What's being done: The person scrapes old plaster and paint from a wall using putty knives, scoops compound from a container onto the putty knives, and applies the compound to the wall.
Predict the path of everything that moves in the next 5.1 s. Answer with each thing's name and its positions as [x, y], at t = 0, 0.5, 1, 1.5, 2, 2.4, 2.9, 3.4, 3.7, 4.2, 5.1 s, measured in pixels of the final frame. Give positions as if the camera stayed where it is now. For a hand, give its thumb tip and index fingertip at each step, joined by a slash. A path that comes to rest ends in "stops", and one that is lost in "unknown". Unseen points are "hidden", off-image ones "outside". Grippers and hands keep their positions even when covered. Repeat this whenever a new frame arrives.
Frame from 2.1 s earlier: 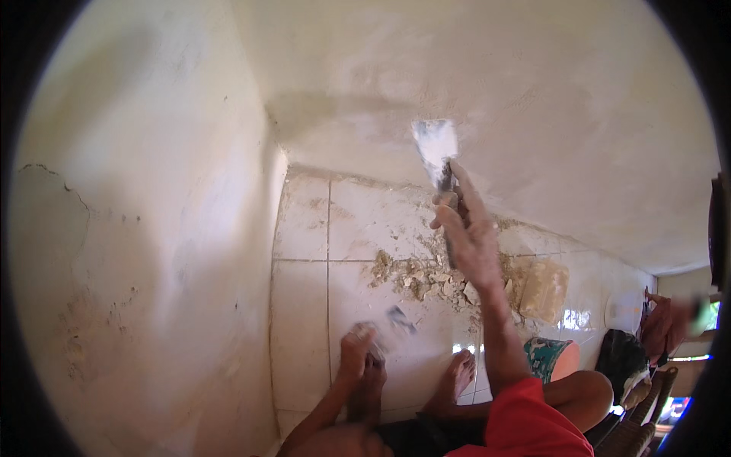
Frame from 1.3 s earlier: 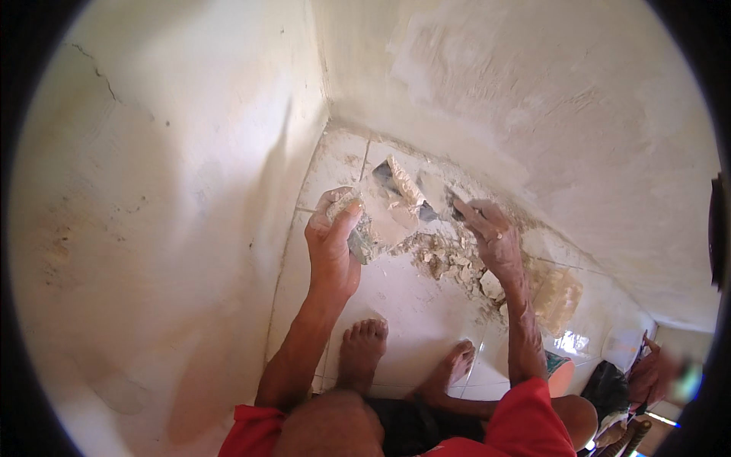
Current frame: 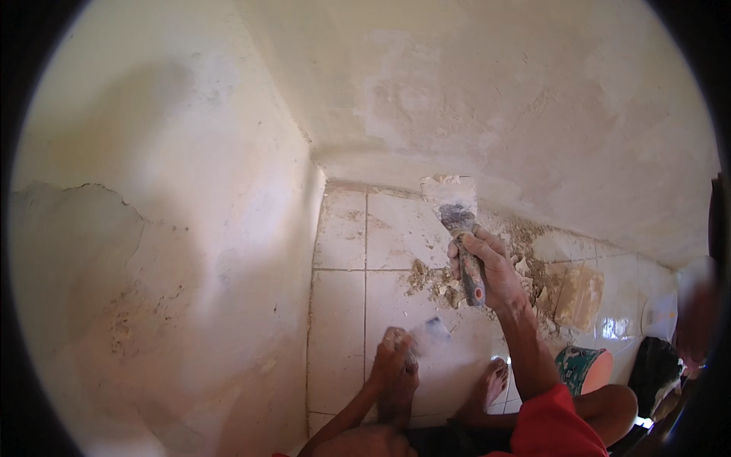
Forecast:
wide putty knife with dark handle: [458, 217] [453, 201] [453, 191] [467, 133] [474, 97] [504, 36] [550, 212] [507, 108] [487, 120] [472, 150] [490, 109]
flat rectangular metal scraper: [425, 337] [441, 361] stops
left hand: [405, 334]/[402, 334] [431, 361]/[422, 355] [431, 355]/[422, 347] stops
right hand: [469, 235]/[457, 238] [466, 212]/[449, 212] [461, 198]/[444, 190] [506, 122]/[508, 132] [521, 54]/[494, 62] outside [533, 263]/[561, 205] [482, 156]/[508, 103] [463, 158]/[487, 119] [448, 177]/[468, 149] [475, 150]/[494, 104]

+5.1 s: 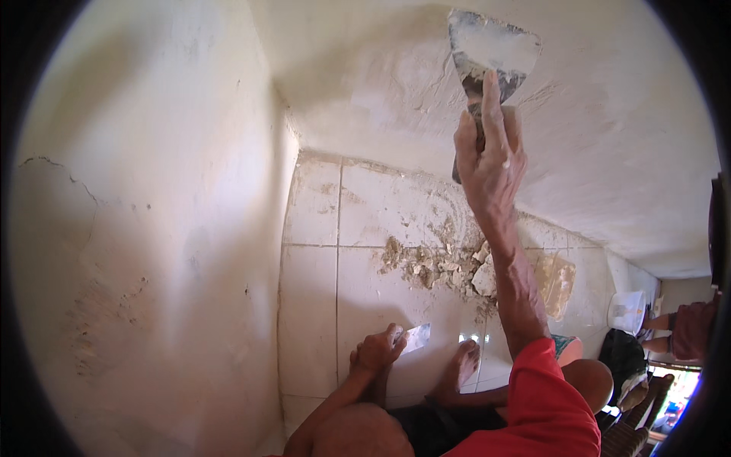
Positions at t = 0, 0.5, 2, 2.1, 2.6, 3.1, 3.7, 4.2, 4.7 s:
wide putty knife with dark handle: [489, 78] [460, 115] [456, 124] [433, 146] [462, 199] [435, 227] [433, 237] [509, 201] [572, 85]
flat rectangular metal scraper: [413, 338] [412, 339] [413, 339] [410, 340] [387, 287] [373, 240] [357, 224] [379, 244] [405, 337]
left hand: [405, 337]/[393, 331] [405, 339]/[394, 331] [404, 337]/[395, 331] [401, 338]/[392, 333] [372, 291]/[371, 289] [357, 239]/[346, 220] [337, 239]/[326, 232] [353, 261]/[352, 254] [396, 339]/[389, 330]
right hand: [468, 117]/[494, 73] [441, 151]/[463, 116] [437, 161]/[459, 125] [419, 183]/[438, 150] [493, 220]/[466, 231] [457, 237]/[446, 212] [474, 246]/[455, 257] [533, 218]/[498, 224] [584, 139]/[580, 93]

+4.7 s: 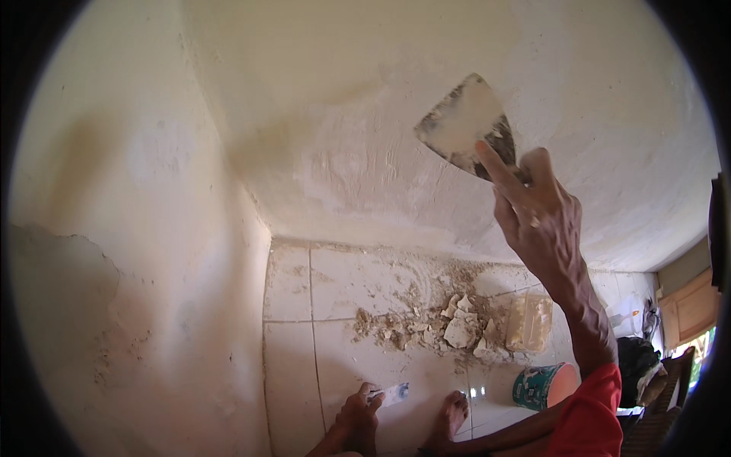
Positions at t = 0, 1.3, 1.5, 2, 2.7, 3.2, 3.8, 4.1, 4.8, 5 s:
wide putty knife with dark handle: [480, 144] [516, 126] [483, 87] [479, 148] [509, 129] [516, 169] [577, 203] [577, 182] [589, 177] [558, 166]
flat rectangular metal scraper: [391, 395] [387, 394] [391, 391] [392, 391] [391, 390] [389, 392] [384, 393] stops
left hand: [381, 398]/[375, 391] [382, 393]/[373, 389] [385, 391]/[376, 384] [385, 390]/[376, 386] [384, 391]/[376, 385] [381, 392]/[372, 387] [378, 391]/[370, 384] stops
right hand: [503, 190]/[485, 151] [532, 174]/[518, 127] [484, 132]/[472, 82] [491, 188]/[474, 148] [492, 163]/[508, 122] [516, 208]/[519, 168] [581, 233]/[581, 196] [567, 209]/[583, 177] [578, 193]/[591, 174] [538, 193]/[557, 163]

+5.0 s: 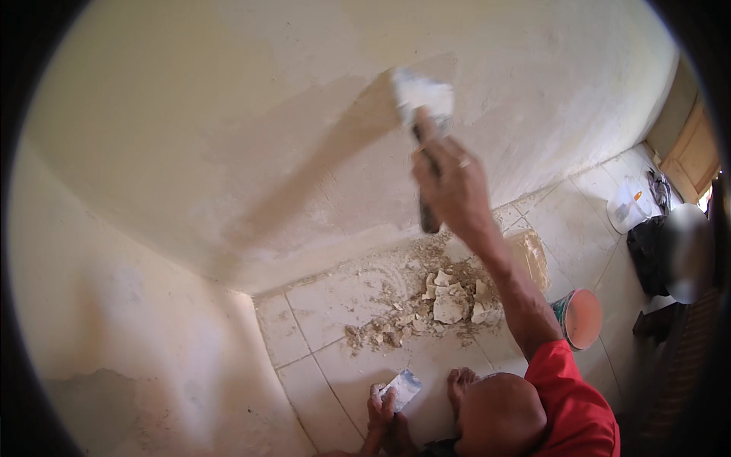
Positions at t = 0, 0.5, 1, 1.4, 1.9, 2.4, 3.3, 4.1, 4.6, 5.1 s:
wide putty knife with dark handle: [424, 119] [451, 111] [445, 292] [553, 259] [577, 319] [594, 319] [472, 180] [395, 133] [445, 163] [371, 159]
right hand: [416, 160]/[423, 116] [446, 144]/[445, 124] [461, 318]/[454, 299] [566, 265]/[562, 257] [590, 319]/[590, 320] [600, 319]/[602, 326] [474, 209]/[473, 175] [398, 170]/[398, 131] [437, 200]/[447, 163] [366, 201]/[371, 159]

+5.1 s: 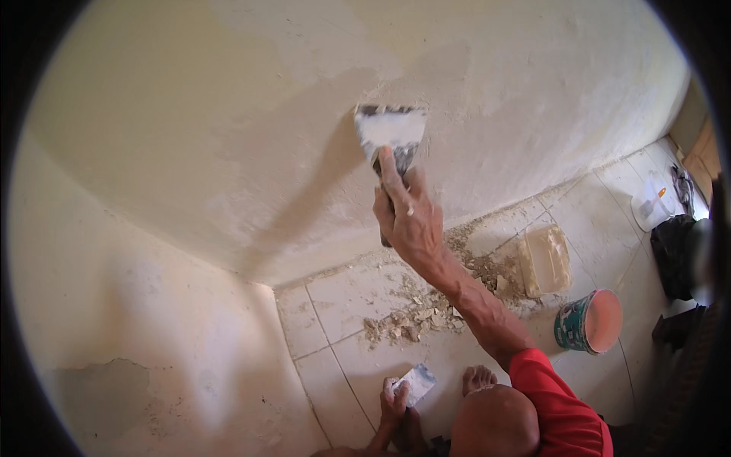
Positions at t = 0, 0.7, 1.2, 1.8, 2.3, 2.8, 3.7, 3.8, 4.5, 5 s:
wide putty knife with dark handle: [389, 150] [413, 149] [384, 139] [411, 150] [370, 158] [395, 152] [399, 122] [396, 122] [418, 188] [408, 173]
right hand: [385, 192]/[389, 150] [414, 184]/[412, 149] [373, 185]/[381, 144] [413, 183]/[407, 152] [373, 198]/[374, 155] [406, 183]/[390, 156] [405, 166]/[396, 122] [407, 168]/[400, 124] [424, 221]/[427, 182] [394, 206]/[408, 170]

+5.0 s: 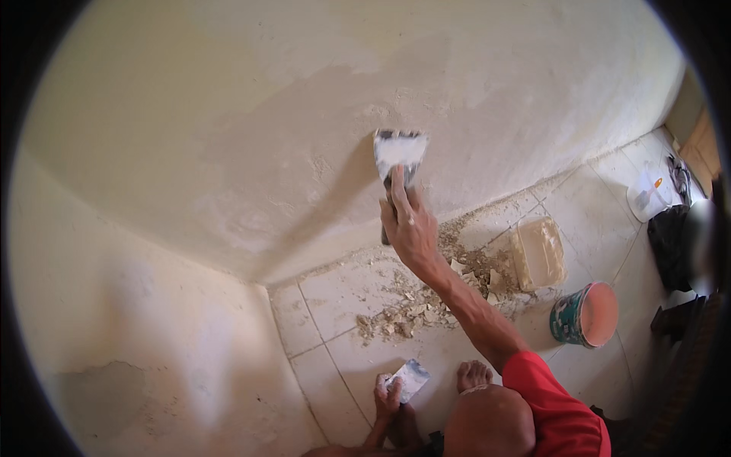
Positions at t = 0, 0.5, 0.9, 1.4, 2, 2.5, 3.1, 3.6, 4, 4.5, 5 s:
wide putty knife with dark handle: [397, 168] [379, 155] [436, 132] [434, 234] [413, 256] [412, 263] [434, 122] [478, 115] [398, 121] [480, 103] [385, 122]
flat rectangular metal scraper: [408, 379] [409, 378] [411, 377] [372, 317] [359, 296] [354, 290] [408, 355] [428, 387] stops
left hand: [399, 380]/[392, 378] [400, 378]/[393, 376] [401, 378]/[394, 375] [365, 334]/[360, 326] [344, 303]/[331, 288] [348, 302]/[332, 290] [399, 365]/[389, 360] [423, 392]/[414, 384] stops
right hand: [385, 202]/[398, 165] [363, 197]/[384, 151] [413, 174]/[434, 134] [462, 257]/[442, 255] [449, 260]/[430, 247] [457, 254]/[427, 251] [484, 128]/[440, 118] [511, 133]/[488, 113] [446, 145]/[403, 129] [520, 119]/[486, 106] [446, 127]/[396, 124]

